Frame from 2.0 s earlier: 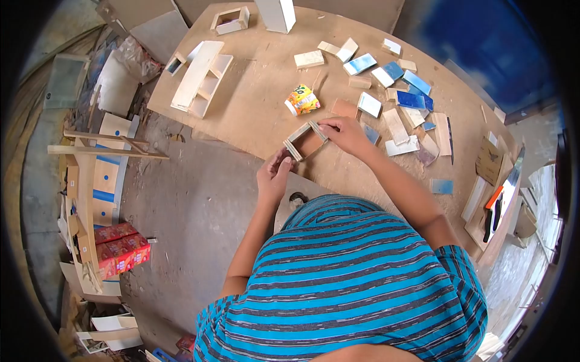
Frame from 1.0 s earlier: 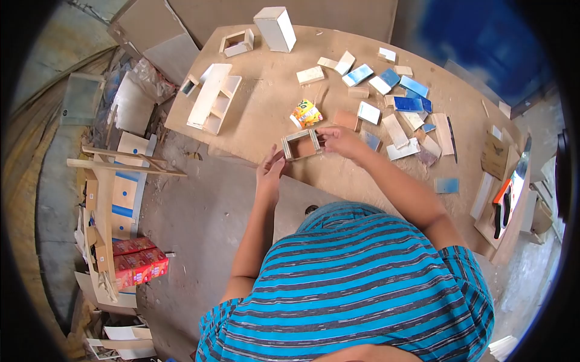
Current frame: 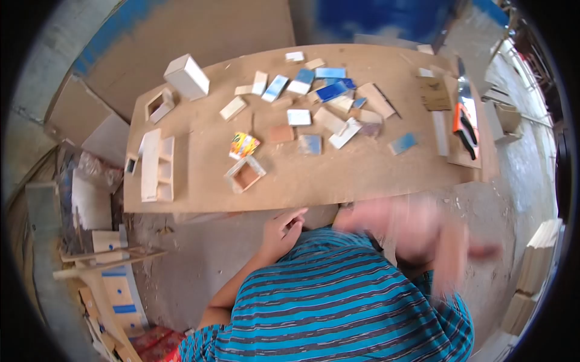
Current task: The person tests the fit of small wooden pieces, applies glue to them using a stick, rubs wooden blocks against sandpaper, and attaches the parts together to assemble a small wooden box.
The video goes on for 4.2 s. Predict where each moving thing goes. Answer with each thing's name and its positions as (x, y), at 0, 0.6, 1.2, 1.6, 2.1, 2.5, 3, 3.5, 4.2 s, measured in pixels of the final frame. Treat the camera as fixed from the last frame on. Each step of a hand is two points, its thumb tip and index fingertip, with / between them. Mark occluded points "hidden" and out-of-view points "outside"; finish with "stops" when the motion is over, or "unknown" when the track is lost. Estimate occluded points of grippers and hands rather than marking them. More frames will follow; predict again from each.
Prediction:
square wood piece with one white and one worn blue face: (310, 144) (310, 144) (320, 143) (324, 146) (327, 144) (327, 146) (311, 166) (312, 162) (309, 158)
long pale wooden block: (376, 100) (376, 100) (378, 96) (389, 93) stops
left hand: (300, 222)/(304, 208) (313, 175)/(315, 157) (328, 150)/(318, 131) (310, 139)/(323, 135) (313, 134)/(329, 133) (324, 156)/(326, 152) (306, 165)/(309, 163) (308, 165)/(309, 161) (305, 160)/(308, 155)
right hand: (484, 230)/(416, 230) (361, 141)/(356, 123) (389, 106)/(390, 93) (404, 89)/(395, 93) (359, 131)/(352, 113) (331, 146)/(336, 145) (356, 118)/(359, 118) (337, 120)/(331, 103) (312, 125)/(306, 116)

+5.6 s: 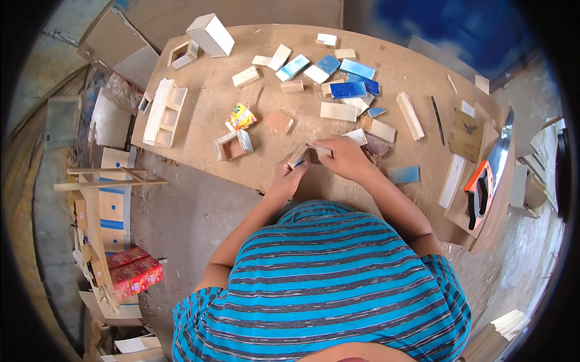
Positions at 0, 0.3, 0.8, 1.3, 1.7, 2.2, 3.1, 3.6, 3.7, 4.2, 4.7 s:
square wood piece with one white and one worn blue face: (297, 157) (295, 152) (296, 149) (293, 153) (285, 149) (280, 153) (305, 164) (290, 155) (290, 155) (280, 151) (283, 155)
white wood piece with pale blue streaks: (320, 149) (313, 143) (312, 141) (311, 144) (313, 128) (311, 146) (315, 148) (315, 140) (314, 140) (306, 159) (310, 144)
left hand: (306, 165)/(310, 156) (305, 158)/(301, 142) (302, 154)/(299, 137) (300, 159)/(297, 139) (285, 145)/(294, 133) (272, 151)/(282, 134) (305, 178)/(299, 146) (295, 168)/(285, 146) (294, 168)/(286, 145) (285, 162)/(275, 145) (297, 161)/(282, 141)
right hand: (324, 155)/(316, 141) (319, 152)/(315, 138) (317, 149)/(312, 136) (317, 155)/(310, 138) (319, 137)/(316, 126) (317, 152)/(312, 141) (321, 153)/(313, 141) (320, 145)/(318, 132) (320, 144)/(318, 130) (311, 158)/(309, 145) (314, 147)/(316, 134)

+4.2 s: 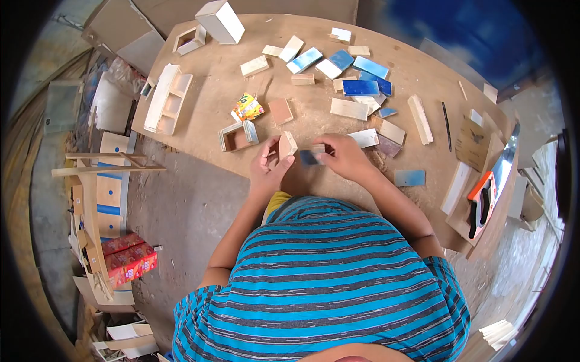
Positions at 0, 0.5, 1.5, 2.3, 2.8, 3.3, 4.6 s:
white wood piece with pale blue streaks: (313, 155) (317, 140) (319, 140) (316, 118) (307, 129) (295, 129) (283, 127)
left hand: (292, 157)/(283, 139) (304, 157)/(290, 136) (285, 171)/(277, 143) (301, 161)/(288, 136) (300, 161)/(284, 131) (299, 159)/(265, 122) (295, 155)/(258, 113)
right hand: (319, 155)/(318, 142) (323, 144)/(326, 131) (322, 153)/(320, 129) (316, 120)/(312, 106) (311, 132)/(311, 126) (300, 133)/(294, 125) (306, 157)/(290, 109)

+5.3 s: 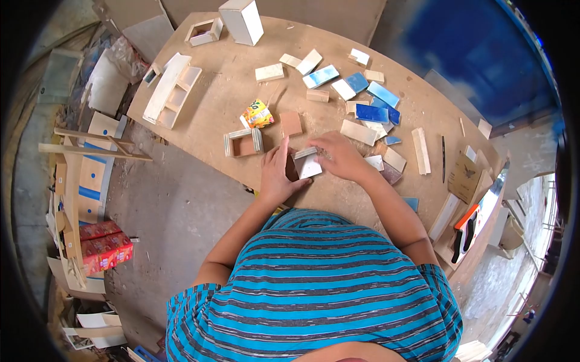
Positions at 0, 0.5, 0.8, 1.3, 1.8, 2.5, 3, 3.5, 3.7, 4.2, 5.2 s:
square wood piece with one white and one worn blue face: (308, 167) (309, 165) (309, 165) (309, 165) (309, 165) (309, 165) (309, 165) (309, 165) (315, 165) (287, 160) (205, 130)
white wood piece with pale blue streaks: (305, 152) (304, 137) (304, 132) (307, 148) (309, 149) (309, 149) (305, 139) (329, 142) stops
left hand: (307, 182)/(286, 136) (307, 179)/(287, 136) (307, 180)/(285, 136) (305, 179)/(279, 134) (306, 178)/(285, 134) (308, 179)/(288, 133) (295, 160)/(276, 121) (315, 178)/(300, 151) (315, 176)/(306, 153) (293, 174)/(278, 139) (203, 138)/(208, 106)
right hand: (319, 162)/(311, 143) (307, 139)/(300, 117) (312, 141)/(301, 111) (315, 151)/(294, 125) (320, 155)/(301, 125) (322, 159)/(305, 129) (312, 138)/(303, 128) (335, 147)/(334, 134) (336, 151)/(330, 134) (307, 159)/(297, 143) (282, 94)/(283, 92)

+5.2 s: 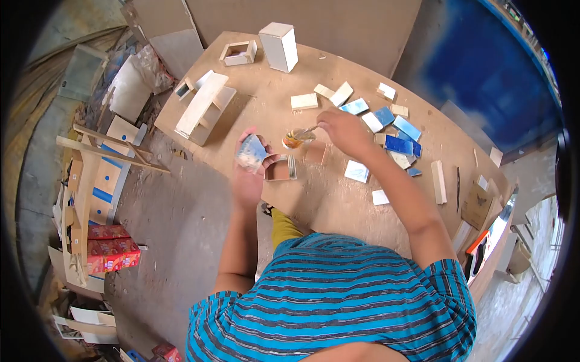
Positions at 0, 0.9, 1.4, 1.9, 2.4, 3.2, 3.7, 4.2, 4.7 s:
square wood piece with one white and one worn blue face: (251, 153) (348, 228) (346, 211) (349, 202) (336, 186) (346, 200) (346, 199) (345, 195) (339, 176)
yellow printed glue cup: (295, 138) (359, 233) (355, 215) (358, 206) (362, 195) (355, 197) (355, 197) (361, 192) (377, 181)
thin wooden glue stick: (311, 129) (377, 230) (371, 212) (373, 201) (391, 190) (370, 201) (376, 194) (389, 187) (406, 178)
left hand: (251, 161)/(255, 130) (353, 252)/(369, 221) (363, 226)/(360, 202) (364, 217)/(357, 188) (347, 194)/(339, 170) (355, 211)/(352, 177) (356, 209)/(352, 183) (356, 204)/(353, 181) (336, 184)/(337, 165)
right hand: (320, 125)/(321, 123) (379, 232)/(375, 224) (372, 224)/(372, 219) (381, 194)/(379, 192) (406, 183)/(398, 185) (370, 201)/(369, 195) (378, 189)/(379, 187) (404, 180)/(399, 182) (425, 177)/(419, 176)

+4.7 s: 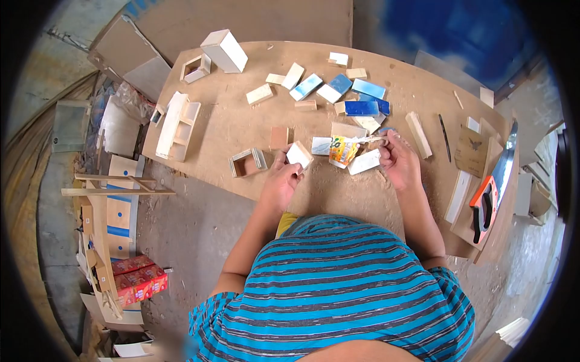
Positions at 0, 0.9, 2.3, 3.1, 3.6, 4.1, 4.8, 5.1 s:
square wood piece with one white and one worn blue face: (299, 156) (314, 178) (308, 168) (318, 172) (340, 179) (317, 184) (291, 181) (294, 174)
square wood piece with brown and white faces: (279, 138) (279, 138) (279, 138) (279, 138) (279, 138) (279, 138) (298, 138) (304, 144)
thin wooden glue stick: (370, 139) (345, 164) (354, 162) (375, 141) (363, 142) hidden hidden hidden
left hand: (295, 164)/(295, 145) (301, 176)/(302, 156) (298, 169)/(293, 153) (309, 173)/(306, 157) (334, 179)/(336, 168) (310, 183)/(309, 173) (285, 183)/(282, 172) (289, 175)/(284, 165)
right hand: (392, 133)/(385, 134) (372, 152)/(362, 153) (384, 162)/(372, 157) (406, 135)/(397, 138) (371, 127)/(368, 132) (306, 126)/(300, 118) (304, 133)/(298, 139) (309, 136)/(299, 142)

